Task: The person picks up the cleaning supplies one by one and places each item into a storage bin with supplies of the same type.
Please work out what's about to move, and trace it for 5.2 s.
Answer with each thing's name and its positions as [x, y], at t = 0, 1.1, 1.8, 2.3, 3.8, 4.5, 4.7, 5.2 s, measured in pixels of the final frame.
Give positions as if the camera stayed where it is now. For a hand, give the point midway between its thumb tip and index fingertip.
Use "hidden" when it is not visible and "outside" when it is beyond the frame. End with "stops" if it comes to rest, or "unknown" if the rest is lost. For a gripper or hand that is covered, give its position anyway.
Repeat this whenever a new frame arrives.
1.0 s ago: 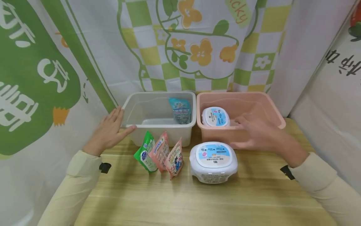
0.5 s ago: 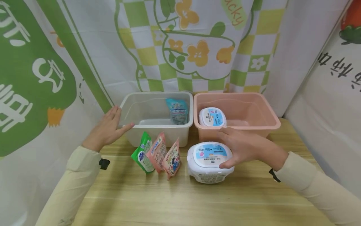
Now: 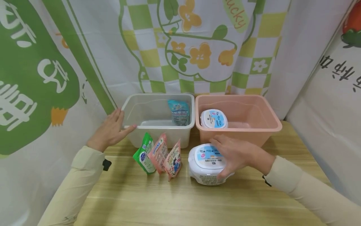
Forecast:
white laundry pod tub with blue label: [211, 164] [211, 164] [211, 165] [213, 162] [231, 124] [238, 113] [240, 109] [244, 102]
right hand: [207, 156] [202, 157] [201, 159] [203, 156] [221, 120] [230, 108] [232, 103] [234, 97]

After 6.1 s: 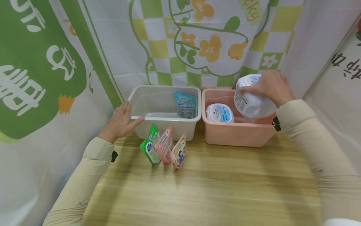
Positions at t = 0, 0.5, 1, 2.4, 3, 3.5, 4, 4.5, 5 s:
white laundry pod tub with blue label: [256, 96] [255, 104] [251, 109] [248, 114] stops
right hand: [244, 89] [244, 99] [241, 105] [239, 114] unknown

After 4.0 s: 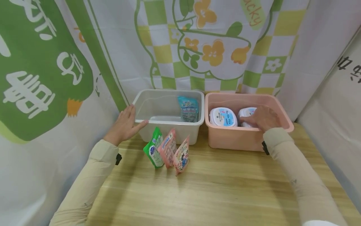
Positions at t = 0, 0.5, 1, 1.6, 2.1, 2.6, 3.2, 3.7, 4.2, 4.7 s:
right hand: [243, 120] [243, 121] [245, 118] [243, 110] [251, 114] [260, 114] stops

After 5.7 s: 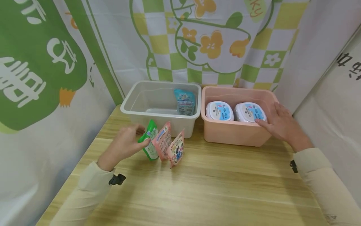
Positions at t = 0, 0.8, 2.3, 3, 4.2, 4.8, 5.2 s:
green detergent refill pouch: [149, 141] [149, 141] [143, 136] [137, 129] [122, 104] [122, 89] [126, 87]
left hand: [143, 135] [143, 139] [136, 133] [128, 124] [113, 98] [113, 82] [117, 79]

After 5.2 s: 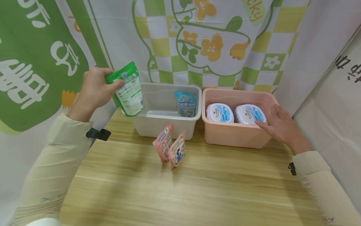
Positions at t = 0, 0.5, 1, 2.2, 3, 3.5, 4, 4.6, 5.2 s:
green detergent refill pouch: [127, 89] [131, 87] [136, 85] [142, 97] [145, 102] [146, 104] [148, 105] stops
left hand: [119, 81] [123, 79] [129, 77] [135, 91] [137, 95] [139, 100] [141, 103] [142, 107] [140, 109]

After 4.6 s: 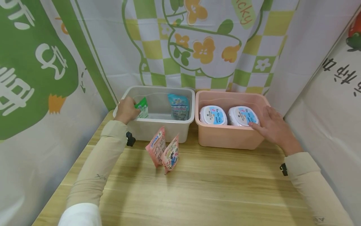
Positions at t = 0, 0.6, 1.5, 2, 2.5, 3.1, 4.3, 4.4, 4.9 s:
left hand: [134, 110] [132, 112] [128, 106] [132, 111] [139, 118] [146, 130] [151, 142] stops

